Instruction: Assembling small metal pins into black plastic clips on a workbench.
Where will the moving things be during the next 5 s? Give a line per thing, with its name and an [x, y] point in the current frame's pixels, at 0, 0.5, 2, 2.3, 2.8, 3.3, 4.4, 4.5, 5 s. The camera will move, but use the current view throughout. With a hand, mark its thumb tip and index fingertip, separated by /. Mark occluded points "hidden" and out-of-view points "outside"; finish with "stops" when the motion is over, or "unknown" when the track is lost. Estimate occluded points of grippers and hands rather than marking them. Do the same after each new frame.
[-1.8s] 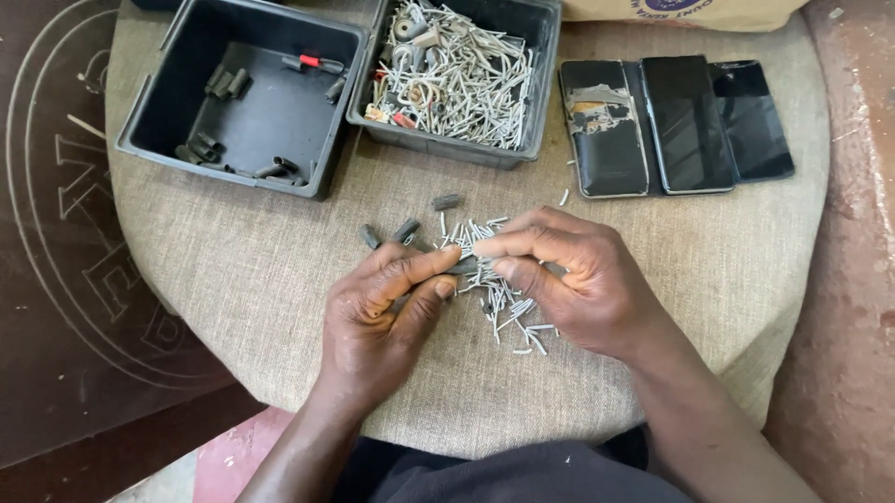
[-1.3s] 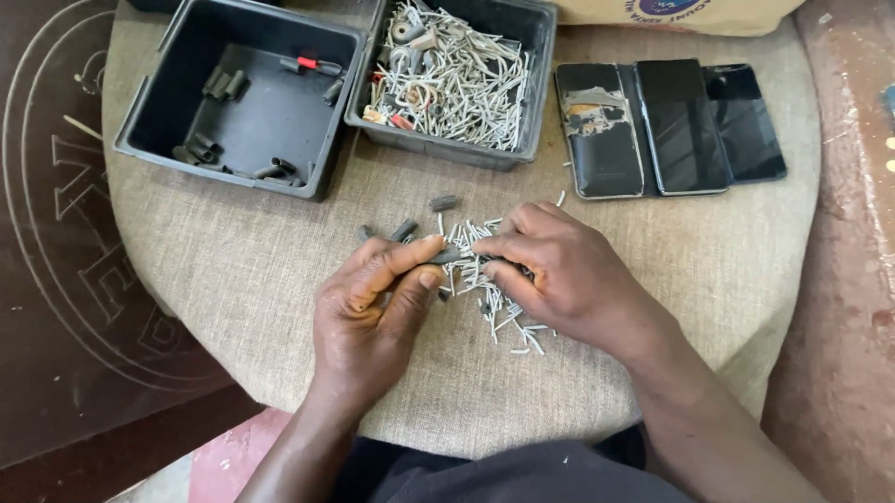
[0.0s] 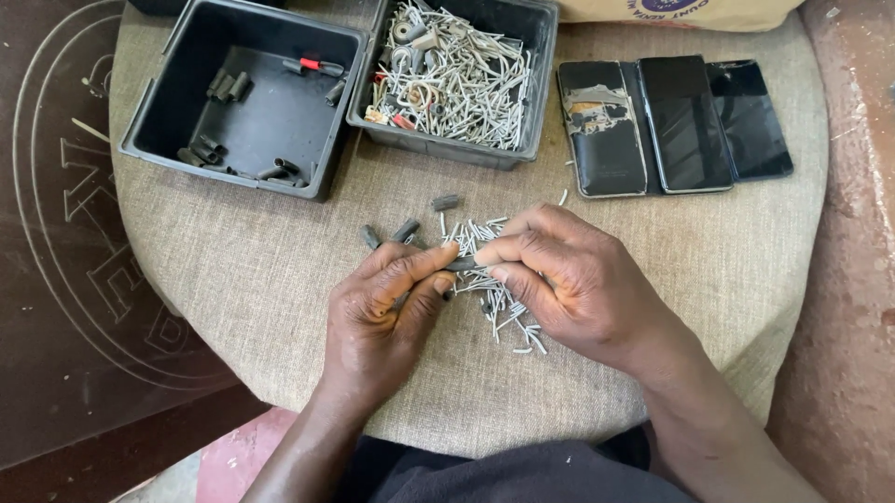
dark grey plastic sleeve clip: [460, 263] [468, 259] [448, 266] [437, 257] [436, 259] [444, 262] [459, 295] [459, 294] [411, 247]
left hand: [449, 281]/[452, 246] [442, 280]/[457, 243] [433, 282]/[437, 248] [422, 274]/[423, 236] [420, 271]/[422, 234] [426, 274]/[431, 239] [443, 298]/[456, 270] [443, 300]/[455, 270] [395, 259]/[399, 224]
right hand: [493, 274]/[479, 255] [502, 261]/[490, 241] [503, 251]/[497, 232] [495, 275]/[488, 257] [504, 259]/[502, 254] [484, 269]/[474, 258] [480, 316]/[477, 293] [478, 314]/[475, 293] [512, 246]/[501, 229]

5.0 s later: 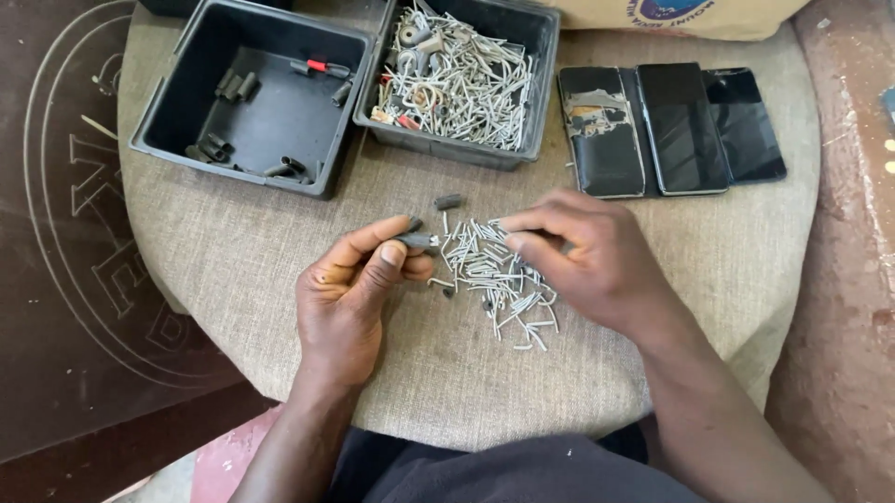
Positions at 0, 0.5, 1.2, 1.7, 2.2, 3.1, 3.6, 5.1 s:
dark grey plastic sleeve clip: [415, 242] [420, 243] [414, 245] [417, 247] [429, 255] [438, 257] [445, 266] hidden
small metal pin: hidden hidden hidden [519, 256] [476, 247] [460, 252] [463, 264] hidden
left hand: [400, 253]/[404, 220] [403, 254]/[406, 223] [397, 254]/[409, 230] [400, 256]/[418, 227] [413, 266]/[430, 237] [420, 266]/[430, 236] [426, 272]/[439, 243] [418, 274]/[437, 255]
right hand: [514, 242]/[503, 226] [503, 250]/[503, 250] [515, 258]/[486, 241] [527, 247]/[520, 229] [486, 263]/[484, 242] [473, 274]/[473, 249] [493, 268]/[466, 251] outside

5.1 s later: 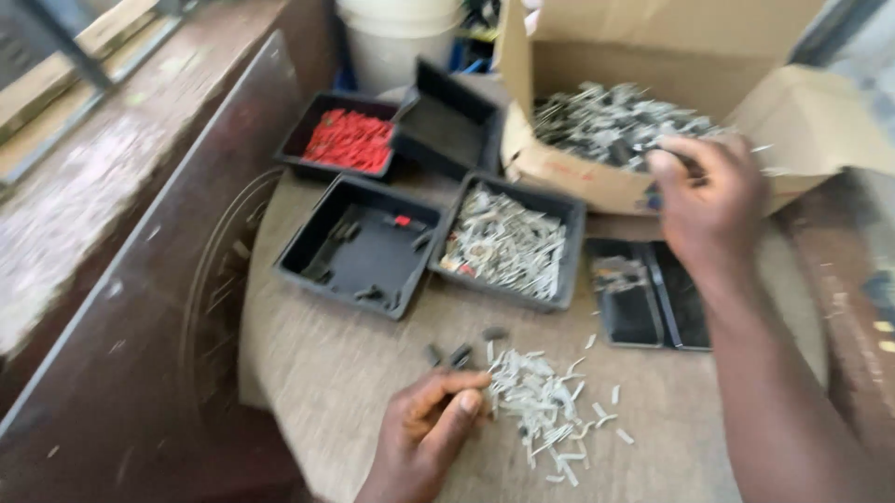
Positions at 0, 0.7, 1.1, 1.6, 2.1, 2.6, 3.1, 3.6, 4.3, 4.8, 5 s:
dark grey plastic sleeve clip: [494, 334] [494, 334] [493, 333] [498, 384] [488, 385] [481, 377] [479, 382] [479, 379] [470, 376] [481, 374] [486, 376]
left hand: [470, 396]/[484, 382] [490, 333]/[492, 325] [495, 332]/[488, 331] [495, 396]/[506, 376] [480, 396]/[490, 379] [479, 392]/[490, 368] [481, 395]/[490, 375] [478, 392]/[486, 367] [461, 377]/[481, 356] [468, 372]/[486, 356] [474, 373]/[489, 358]
right hand: [660, 160]/[660, 150] [595, 353]/[590, 340] [588, 363]/[581, 349] [551, 374]/[548, 373] [552, 373]/[552, 371] [550, 368]/[556, 378] [544, 357]/[533, 345] [540, 360]/[545, 368] [539, 361]/[553, 368] [529, 378]/[528, 380] [523, 380]/[511, 376]

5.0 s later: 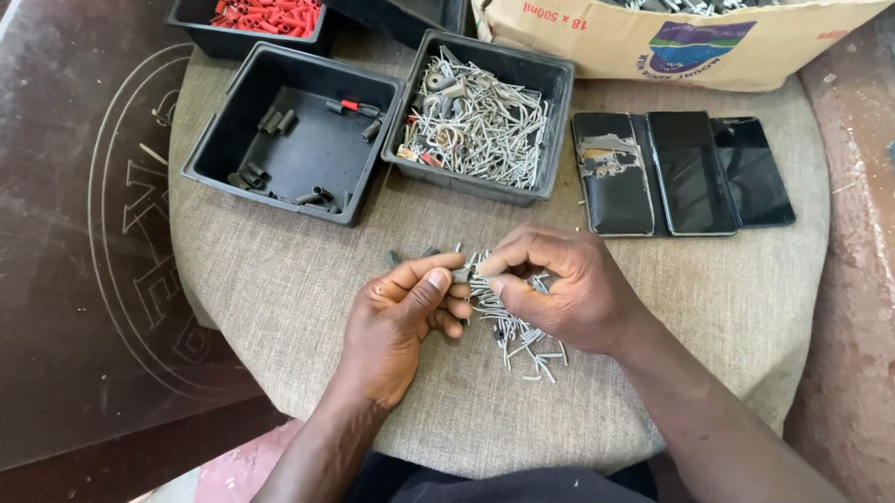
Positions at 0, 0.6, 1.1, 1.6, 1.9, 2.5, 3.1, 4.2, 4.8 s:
dark grey plastic sleeve clip: [457, 275] [468, 278] [449, 279] [434, 274] stops
small metal pin: [457, 249] [457, 249] [457, 249] [455, 253] [459, 249] [449, 266] hidden hidden hidden
left hand: [443, 273]/[460, 255] [450, 272]/[462, 261] [434, 272]/[449, 261] [416, 268]/[432, 260] stops
right hand: [496, 276]/[483, 273] [488, 276]/[474, 266] [515, 245]/[487, 230] [462, 251]/[480, 253] [473, 246]/[480, 253] [464, 258]/[451, 268] [487, 249]/[474, 248] [459, 261]/[450, 269] [457, 253]/[440, 254]

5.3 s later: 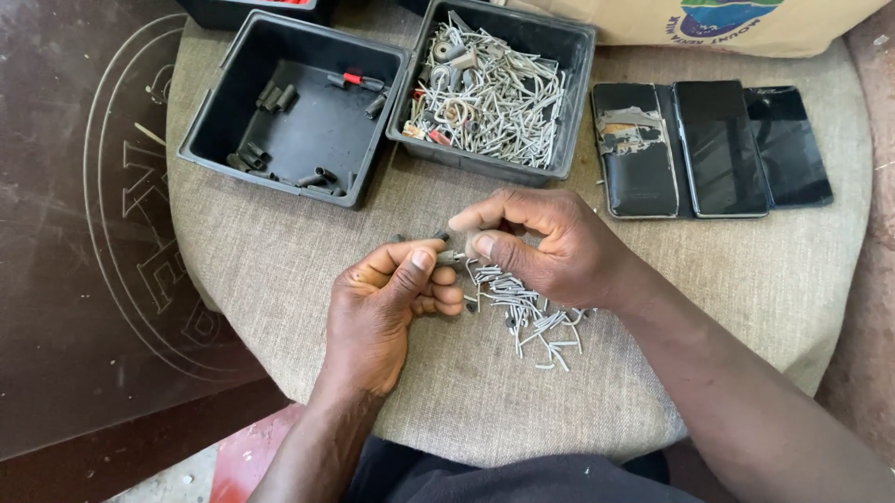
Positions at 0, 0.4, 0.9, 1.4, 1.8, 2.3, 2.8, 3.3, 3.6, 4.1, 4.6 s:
dark grey plastic sleeve clip: [443, 258] [441, 257] [443, 259] [443, 258] [441, 257] [439, 258] [442, 259] [441, 265] [453, 278] [461, 279] [452, 280]
small metal pin: hidden hidden hidden [482, 242] [459, 248] [453, 252] [458, 255] [462, 258] [467, 269] hidden hidden
left hand: [425, 251]/[440, 242] [424, 250]/[439, 241] [426, 253]/[438, 242] [424, 250]/[439, 242] [422, 250]/[437, 241] [421, 253]/[434, 243] [423, 260]/[429, 248] [423, 266]/[431, 254] [435, 279]/[441, 268] [445, 288]/[446, 280] [429, 273]/[438, 275]
right hand: [474, 236]/[455, 234] [506, 221]/[479, 218] [506, 242]/[494, 233] [495, 234]/[495, 242] [469, 241]/[473, 248] [462, 237]/[463, 248] [461, 240]/[458, 253] [473, 254]/[453, 258] [475, 266]/[457, 264] [482, 277]/[464, 269] [481, 285]/[444, 255]

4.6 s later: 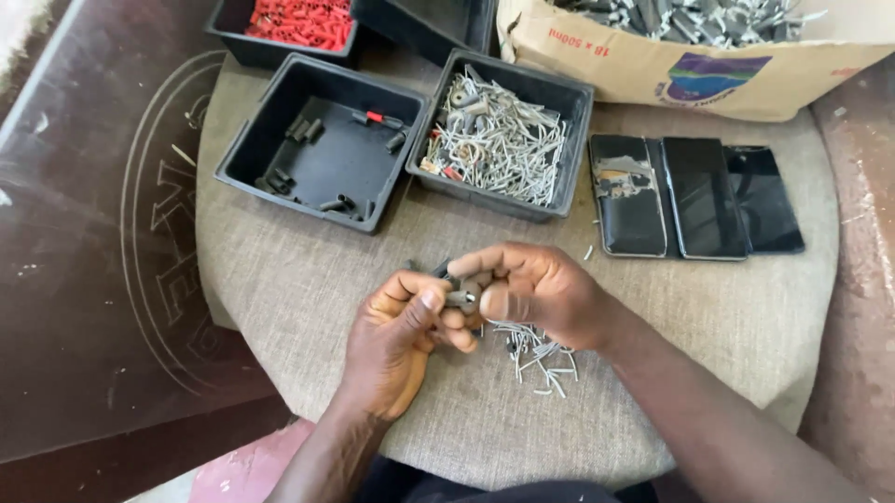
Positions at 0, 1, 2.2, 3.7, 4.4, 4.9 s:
dark grey plastic sleeve clip: [442, 268] [442, 268] [464, 286] [486, 276] stops
small metal pin: hidden hidden hidden hidden [549, 267] [512, 277]
left hand: [438, 292]/[445, 294] [459, 309]/[470, 313] [458, 297]/[457, 293] [471, 286]/[492, 264] stops
right hand: [486, 304]/[452, 276] [657, 46]/[656, 38] [549, 214]/[541, 206] [538, 282]/[531, 282] [552, 273]/[537, 263] [522, 281]/[516, 269]

